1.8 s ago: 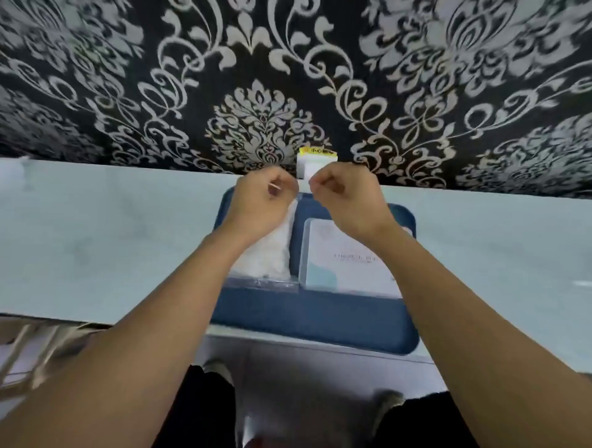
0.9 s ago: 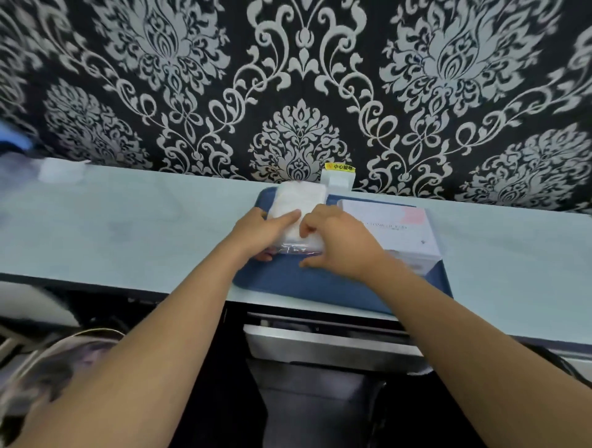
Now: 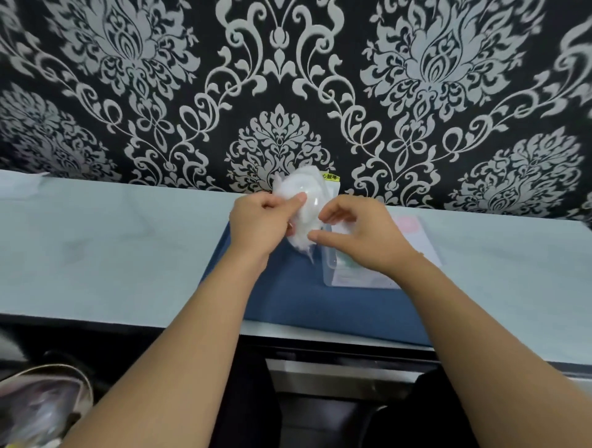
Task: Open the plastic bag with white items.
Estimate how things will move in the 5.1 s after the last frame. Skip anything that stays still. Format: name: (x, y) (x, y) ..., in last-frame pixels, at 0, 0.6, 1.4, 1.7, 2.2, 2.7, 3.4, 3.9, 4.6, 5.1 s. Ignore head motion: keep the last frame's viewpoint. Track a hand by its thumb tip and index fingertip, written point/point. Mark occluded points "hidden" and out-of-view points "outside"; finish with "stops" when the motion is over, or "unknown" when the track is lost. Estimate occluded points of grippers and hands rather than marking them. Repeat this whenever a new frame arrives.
clear zip bag of white pads: (305, 205) (302, 195) (303, 188) (302, 188) (301, 186) (301, 190) (298, 191) (304, 203) (299, 241) (273, 217)
left hand: (303, 197)/(291, 209) (315, 193)/(310, 202) (323, 212)/(321, 203) (314, 213)/(320, 205) (317, 198)/(315, 203) (302, 204)/(305, 204) (259, 183)/(259, 186) (277, 178)/(280, 179) (302, 250)/(294, 202) (348, 280)/(342, 198)
right hand: (309, 237)/(320, 222) (312, 215)/(312, 218) (322, 202)/(320, 207) (322, 204)/(320, 208) (321, 199)/(316, 203) (311, 207)/(312, 216) (347, 199)/(356, 211) (300, 226)/(331, 235) (326, 252)/(320, 210) (381, 275)/(356, 234)

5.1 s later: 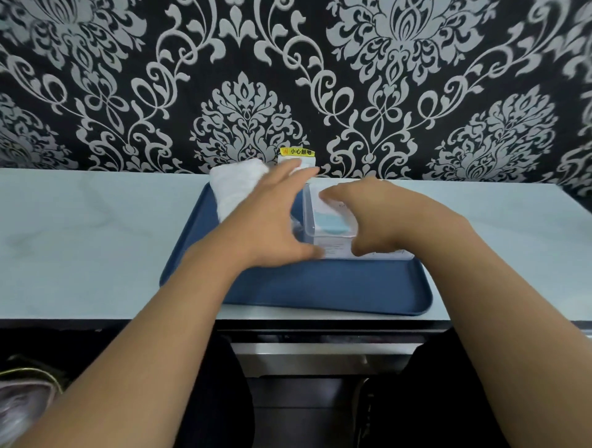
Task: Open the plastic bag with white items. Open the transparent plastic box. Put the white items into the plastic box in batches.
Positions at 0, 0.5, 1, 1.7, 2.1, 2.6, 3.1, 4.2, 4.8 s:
clear zip bag of white pads: (237, 192) (237, 192) (237, 192) (263, 195) (262, 190) (254, 194) (251, 184) (238, 193) (238, 193)
stack of white cotton pads: hidden hidden hidden hidden hidden hidden (265, 212) (320, 196) (324, 187)
left hand: (322, 254)/(312, 168) (341, 256)/(314, 174) (336, 241)/(313, 239) (253, 193)/(252, 193) (240, 170)/(240, 176) (242, 222)/(246, 167) (229, 206)/(246, 174) (313, 190)/(304, 175) (329, 203)/(318, 186)
right hand: (357, 247)/(330, 207) (375, 165)/(363, 144) (340, 184)/(351, 152) (268, 225)/(255, 217) (273, 198)/(267, 161) (268, 220)/(267, 194) (271, 226)/(266, 208) (315, 205)/(305, 183) (324, 176)/(320, 183)

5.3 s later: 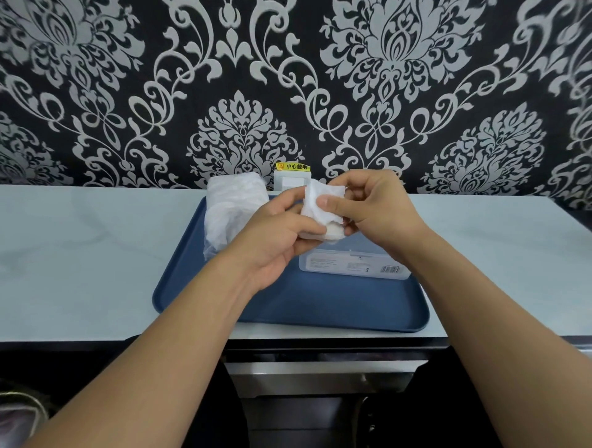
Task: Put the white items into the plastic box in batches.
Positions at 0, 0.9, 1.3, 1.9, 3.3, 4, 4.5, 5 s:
stack of white cotton pads: (324, 210) (348, 219) (350, 218) (349, 205) (384, 234) (378, 234) (390, 229) (392, 232)
left hand: (321, 234)/(324, 194) (326, 222)/(328, 200) (329, 228)/(352, 207) (346, 226)/(344, 199) (351, 260)/(326, 266) (326, 230)/(325, 219) (379, 246)/(358, 234) (370, 221)/(360, 237)
right hand: (320, 202)/(325, 195) (345, 236)/(350, 207) (347, 244)/(339, 188) (351, 190)/(344, 202) (373, 224)/(399, 211) (374, 204)/(400, 181) (386, 208)/(413, 213) (385, 207)/(414, 214)

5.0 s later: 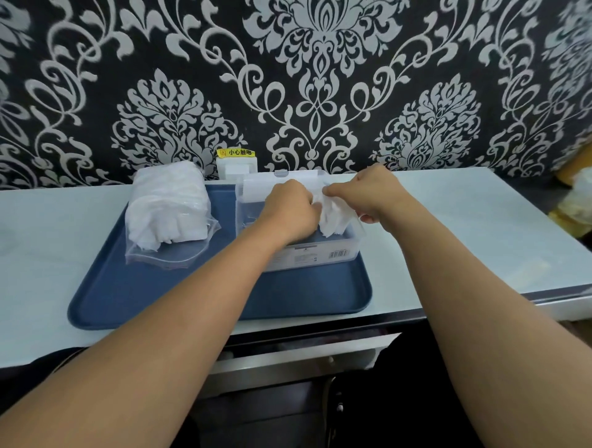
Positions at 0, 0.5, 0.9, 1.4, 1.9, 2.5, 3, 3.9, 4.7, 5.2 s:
clear zip bag of white pads: (170, 211) (170, 211) (170, 211) (170, 211) (170, 211) (155, 197) (137, 196) (132, 195) (85, 202) (85, 202)
stack of white cotton pads: (335, 213) (335, 213) (335, 213) (333, 216) (329, 212) (323, 205) stops
stack of white cotton pads: hidden hidden hidden hidden hidden hidden hidden (157, 221) (224, 183) (242, 193)
left hand: (313, 204)/(303, 221) (314, 196)/(313, 218) (312, 208)/(310, 215) (311, 228)/(327, 220) (207, 181)/(219, 164) (146, 241)/(153, 195) (138, 226)/(144, 189) (127, 216)/(143, 189) (217, 184)/(218, 170) (239, 209)/(243, 188)
right hand: (326, 188)/(354, 192) (326, 190)/(345, 194) (324, 186)/(345, 190) (313, 191)/(345, 192) (232, 193)/(229, 203) (181, 232)/(179, 216) (159, 223)/(147, 200) (162, 242)/(161, 227) (227, 188)/(219, 184) (256, 165)/(258, 174)

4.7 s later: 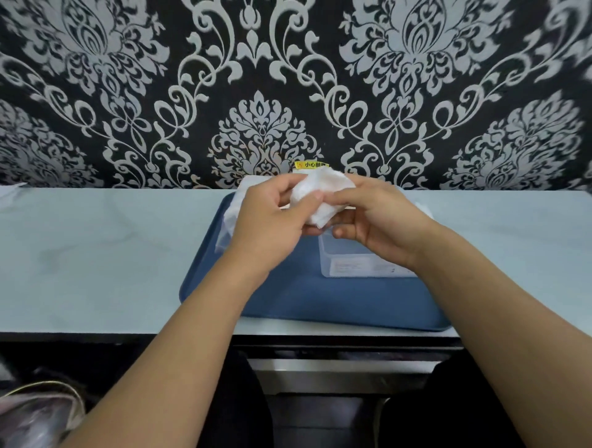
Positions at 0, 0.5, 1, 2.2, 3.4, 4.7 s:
stack of white cotton pads: (320, 194) (336, 204) (332, 210) (328, 206) (314, 209) (297, 199)
left hand: (316, 194)/(315, 182) (332, 218)/(335, 199) (315, 219)/(332, 201) (324, 192)/(342, 196) (316, 175)/(347, 198) (327, 181)/(342, 199)
right hand: (324, 199)/(313, 194) (351, 179)/(351, 188) (339, 193)/(344, 199) (336, 203)/(330, 199) (317, 235)/(310, 198) (316, 238)/(309, 228)

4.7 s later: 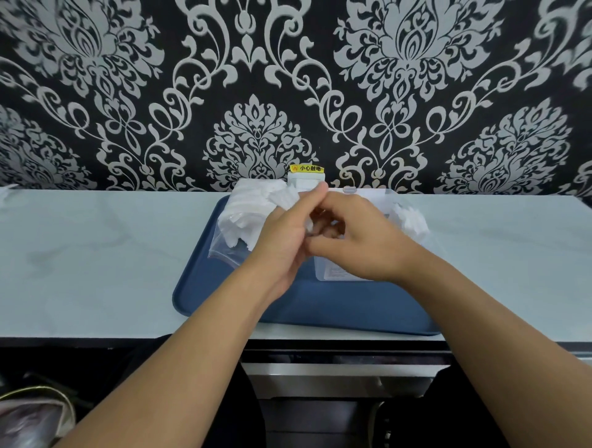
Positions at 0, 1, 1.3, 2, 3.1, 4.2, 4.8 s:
clear zip bag of white pads: (246, 215) (246, 215) (246, 215) (246, 215) (248, 213) (263, 212) (263, 212)
stack of white cotton pads: (291, 203) (378, 212) (388, 235) hidden (383, 232) hidden hidden
stack of white cotton pads: hidden hidden hidden hidden (258, 234) (306, 200) (351, 205)
left hand: (321, 185)/(337, 203) (359, 193)/(347, 179) (358, 241)/(367, 233) (313, 214)/(333, 195) (232, 216)/(240, 201) (317, 237)/(302, 165) (354, 219)/(353, 199)
right hand: (310, 242)/(303, 233) (375, 203)/(406, 203) (391, 217)/(409, 206) (348, 188)/(343, 194) (278, 234)/(269, 211) (309, 217)/(310, 169) (347, 202)/(331, 204)

